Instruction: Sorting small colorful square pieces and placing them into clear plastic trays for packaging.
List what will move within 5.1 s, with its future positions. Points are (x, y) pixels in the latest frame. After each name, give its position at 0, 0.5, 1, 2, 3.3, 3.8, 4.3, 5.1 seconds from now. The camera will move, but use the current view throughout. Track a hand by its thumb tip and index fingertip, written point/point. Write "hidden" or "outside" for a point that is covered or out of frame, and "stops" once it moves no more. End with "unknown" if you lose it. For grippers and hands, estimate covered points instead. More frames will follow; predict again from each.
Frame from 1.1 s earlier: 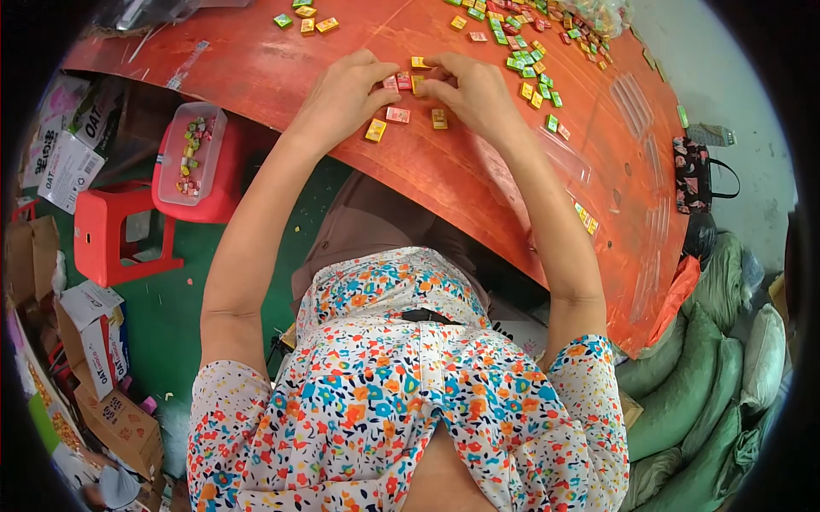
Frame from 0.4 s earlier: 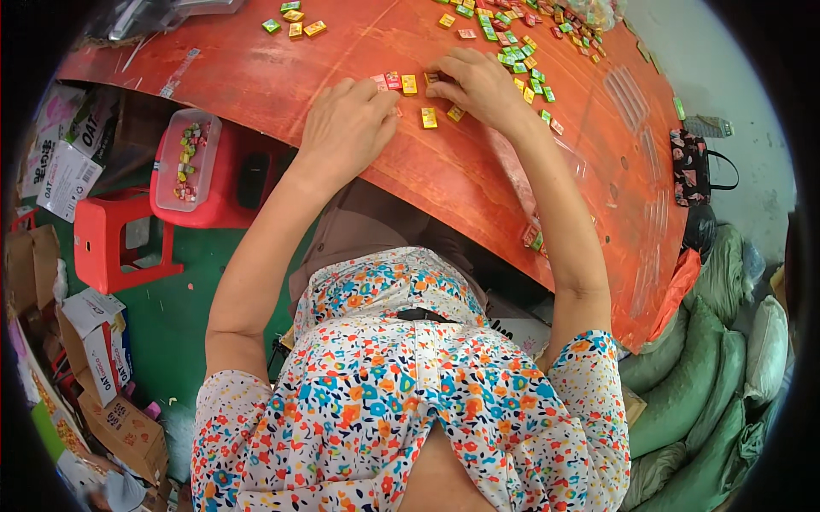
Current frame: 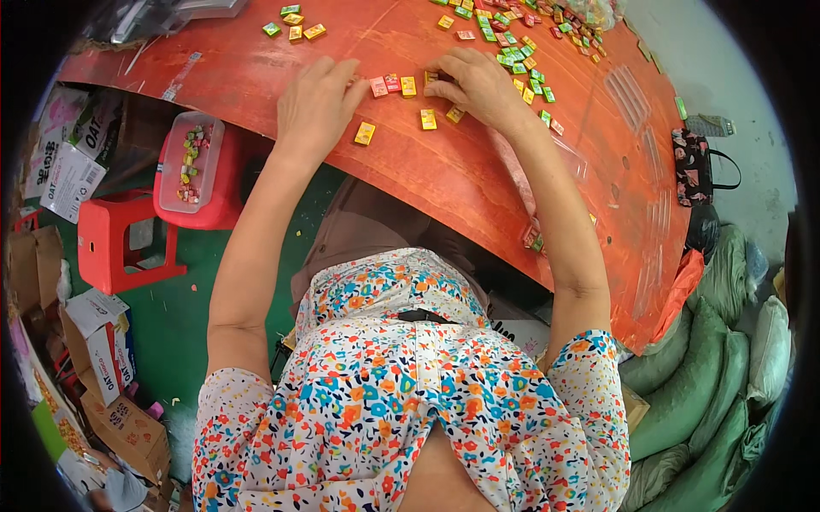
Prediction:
yellow wrapped candy: (430, 78) (444, 71) (440, 64) (440, 64) (440, 64) (440, 64) (438, 57) (454, 82)
pink wrapped candy: hidden (367, 91) (354, 87) hidden (338, 79) stops
pink wrapped candy: hidden hidden (474, 35) (425, 81) hidden (428, 84) stops
green wrapped candy: hidden hidden (465, 88) hidden (448, 66) (373, 86) (371, 87) (366, 89)
green wrapped candy: hidden hidden (478, 76) hidden (479, 70) (439, 81) stops
left hand: (365, 82)/(352, 67) (375, 102)/(366, 69) (365, 96)/(359, 70) (409, 99)/(405, 76) (440, 74)/(432, 67) (370, 91)/(368, 81) (389, 91)/(384, 73) (378, 102)/(363, 79)
right hand: (426, 89)/(430, 68) (434, 80)/(445, 64) (472, 43)/(467, 29) (439, 90)/(434, 75) (475, 71)/(472, 61) (443, 88)/(433, 73) (443, 58)/(429, 45) (456, 90)/(452, 63)

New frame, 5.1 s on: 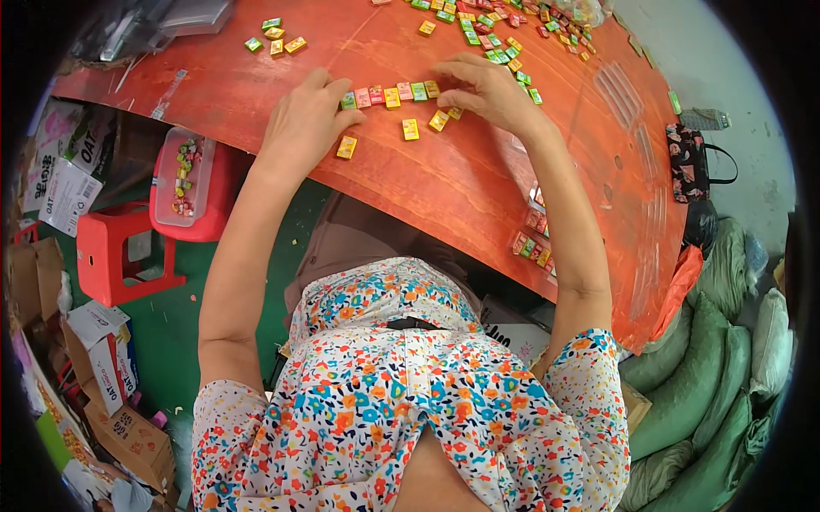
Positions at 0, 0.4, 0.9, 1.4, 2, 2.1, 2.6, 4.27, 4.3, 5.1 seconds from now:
red wrapped candy: (377, 95) (376, 93) (490, 126) (529, 144) (530, 148) (530, 148) (531, 151) (531, 151) (531, 151) hidden
yellow wrapped candy: (392, 97) (392, 94) (509, 133) (543, 153) (545, 158) (545, 158) (545, 158) (545, 158) (545, 158) hidden
yellow wrapped candy: (432, 88) hidden hidden hidden hidden hidden (566, 175) (566, 175) (566, 175) hidden
pink wrapped candy: (405, 91) (403, 90) (516, 132) (549, 154) (550, 161) (550, 161) (550, 161) (550, 161) (550, 161) hidden
green wrapped candy: (347, 100) hidden hidden hidden hidden hidden (507, 136) (507, 136) (507, 136) hidden
green wrapped candy: (419, 91) (417, 88) (521, 131) (555, 157) (556, 163) (556, 164) (557, 169) (557, 169) (557, 169) hidden
clear plastic candy tray: hidden hidden (553, 206) (553, 206) (553, 206) (553, 206) (553, 206) (534, 195) (536, 190) (547, 186)
left hand: (359, 112)/(344, 90) (386, 106)/(367, 85) (480, 129)/(467, 108) (510, 149)/(513, 128) (506, 197)/(518, 129) (505, 199)/(517, 129) (502, 199)/(503, 162) (506, 176)/(489, 155) (505, 172)/(488, 152) (501, 134)/(490, 129)
right hand: (437, 95)/(432, 68) (408, 99)/(403, 74) (499, 131)/(504, 112) (535, 158)/(541, 141) (520, 176)/(535, 138) (519, 180)/(534, 140) (575, 204)/(587, 181) (553, 199)/(559, 194) (554, 195)/(560, 189) (549, 182)/(541, 179)

